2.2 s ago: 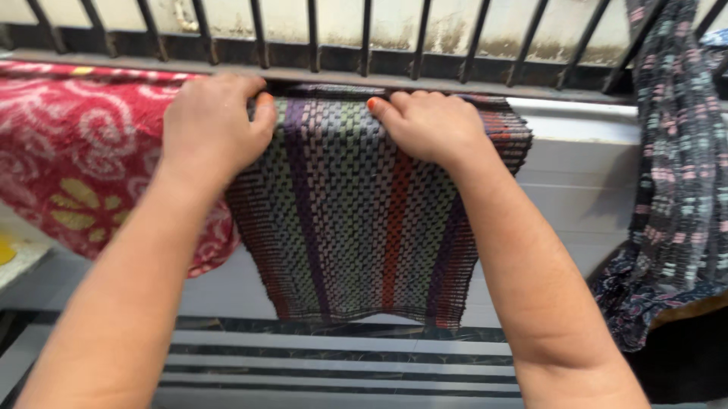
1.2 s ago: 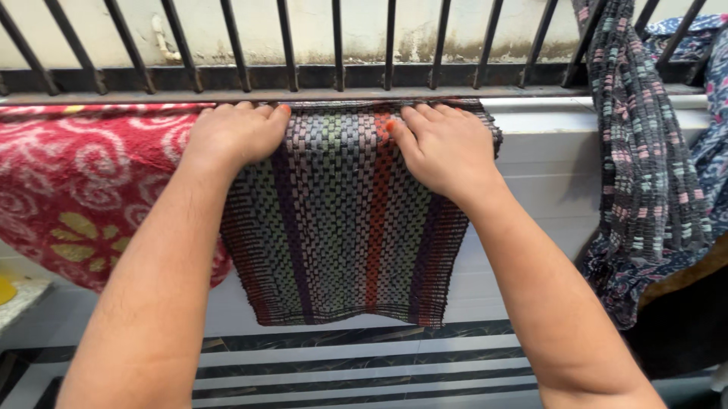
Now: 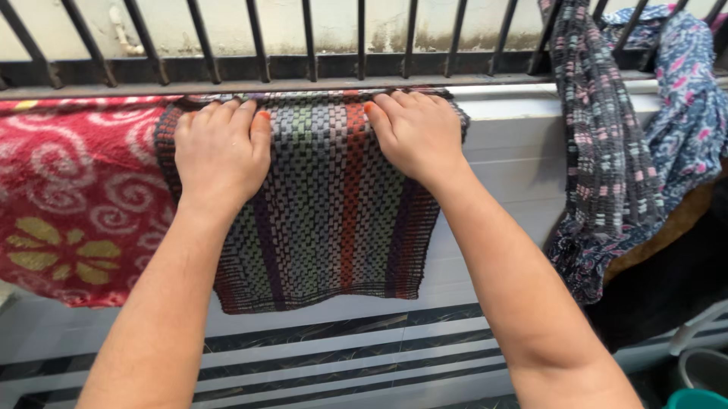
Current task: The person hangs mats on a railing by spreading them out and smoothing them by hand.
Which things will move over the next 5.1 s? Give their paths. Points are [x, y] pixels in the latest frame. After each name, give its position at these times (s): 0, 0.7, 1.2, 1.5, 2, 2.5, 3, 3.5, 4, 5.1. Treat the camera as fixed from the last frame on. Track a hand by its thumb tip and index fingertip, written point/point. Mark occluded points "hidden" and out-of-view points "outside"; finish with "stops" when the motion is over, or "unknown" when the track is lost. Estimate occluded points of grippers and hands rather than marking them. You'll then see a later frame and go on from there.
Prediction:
left hand: [264, 114]/[251, 106] [298, 128]/[283, 85] [530, 375]/[560, 334] outside outside unknown
right hand: [371, 106]/[381, 98] [417, 208]/[413, 170] [554, 392]/[572, 347] outside outside unknown

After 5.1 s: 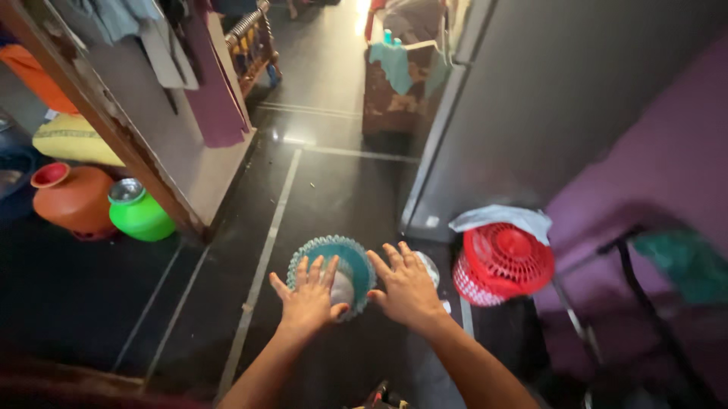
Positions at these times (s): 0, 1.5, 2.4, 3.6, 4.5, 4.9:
left hand: [345, 311]/[333, 257] [47, 164]/outside outside outside outside unknown
right hand: [370, 293]/[371, 249] [56, 150]/[18, 130] outside outside outside outside

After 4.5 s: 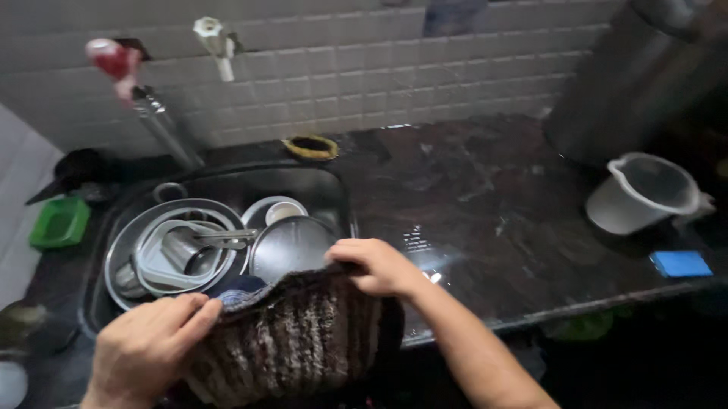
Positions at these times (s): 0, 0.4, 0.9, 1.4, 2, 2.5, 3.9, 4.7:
shaggy striped mat with dark border: [293, 339] [400, 271] [485, 260] [484, 260] [475, 241] [482, 241] [480, 266] [473, 245]
left hand: [197, 321]/[216, 299] [390, 154]/[392, 140] [458, 173]/[462, 170] [445, 185]/[451, 177] [434, 164]/[433, 157] [438, 173]/[443, 163] [433, 214]/[436, 198] [428, 190]/[446, 170]
right hand: [347, 280]/[330, 263] [522, 214]/[514, 200] [544, 193]/[538, 185] [533, 201]/[531, 192] [513, 169]/[509, 163] [520, 178]/[516, 169] [528, 216]/[524, 194] [526, 205]/[524, 187]

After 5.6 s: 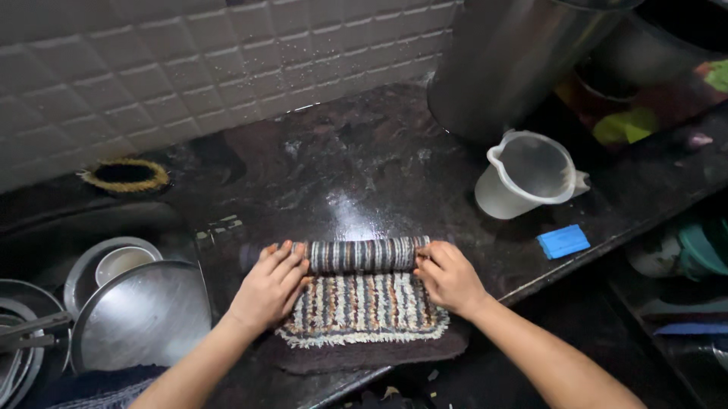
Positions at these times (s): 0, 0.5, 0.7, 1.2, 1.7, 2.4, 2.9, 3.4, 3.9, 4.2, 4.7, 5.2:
shaggy striped mat with dark border: [362, 290] [361, 298] [364, 307] [360, 293] [359, 300] [304, 262] [239, 235] [256, 223] [219, 213] [228, 209] [230, 162] [225, 142]
left hand: [306, 281]/[306, 261] [292, 289]/[298, 263] [307, 306]/[308, 288] [296, 311]/[301, 278] [297, 321]/[305, 282] [200, 280]/[182, 254] [100, 150]/[171, 86] [219, 161]/[172, 140] [148, 198]/[195, 135] [221, 184]/[226, 159] [245, 148]/[212, 142] [242, 122]/[207, 119]
right hand: [418, 271]/[421, 258] [434, 281]/[419, 263] [422, 297]/[423, 284] [431, 299]/[419, 276] [424, 330]/[402, 276] [376, 331]/[356, 288] [343, 282]/[257, 300] [273, 268]/[281, 221] [273, 231]/[226, 254] [297, 306]/[262, 269] [247, 225]/[294, 182] [261, 237]/[271, 195]

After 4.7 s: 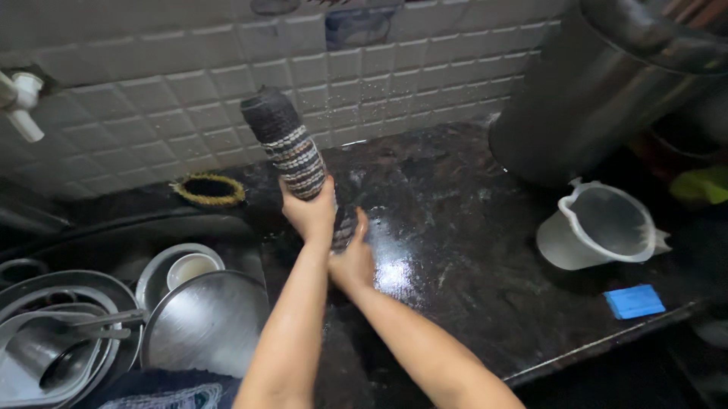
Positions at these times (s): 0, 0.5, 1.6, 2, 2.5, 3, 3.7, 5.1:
shaggy striped mat with dark border: [313, 187] [313, 169] [317, 167] [319, 159] [357, 241] [356, 251] [361, 265] [406, 243]
left hand: [330, 176]/[300, 168] [334, 153]/[300, 147] [343, 192]/[286, 170] [357, 184]/[308, 161] [295, 160]/[365, 148] [371, 173]/[363, 136] [302, 168]/[368, 161] [340, 158]/[328, 152]
right hand: [319, 247]/[365, 210] [335, 261]/[344, 221] [320, 254]/[367, 199] [333, 246]/[364, 194] [378, 250]/[332, 260] [334, 271]/[362, 231] [376, 255]/[332, 281] [392, 229]/[390, 232]

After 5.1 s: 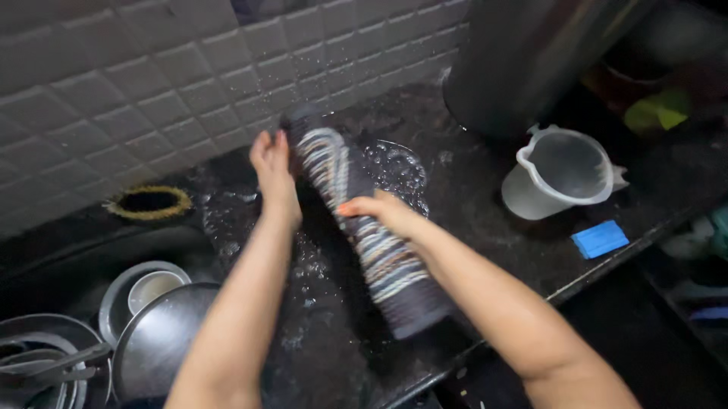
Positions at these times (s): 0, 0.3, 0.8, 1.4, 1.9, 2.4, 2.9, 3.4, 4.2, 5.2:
shaggy striped mat with dark border: [364, 222] [453, 166] [503, 178] [492, 146] [485, 156] [435, 200] [438, 239] [401, 265] [366, 287] [338, 271]
left hand: [279, 142]/[267, 137] [499, 337]/[506, 319] [416, 218]/[400, 188] [362, 158]/[332, 139] [348, 138]/[313, 121] [473, 259]/[468, 220] [193, 262]/[169, 252] [254, 272]/[249, 248] [229, 217]/[257, 188] [342, 198]/[339, 170]
right hand: [346, 210]/[347, 212] [440, 157]/[432, 165] [494, 165]/[480, 186] [490, 149]/[470, 161] [485, 161]/[464, 185] [434, 193]/[416, 220] [435, 231]/[419, 258] [391, 253]/[379, 279] [382, 272]/[343, 302] [307, 268]/[334, 221]

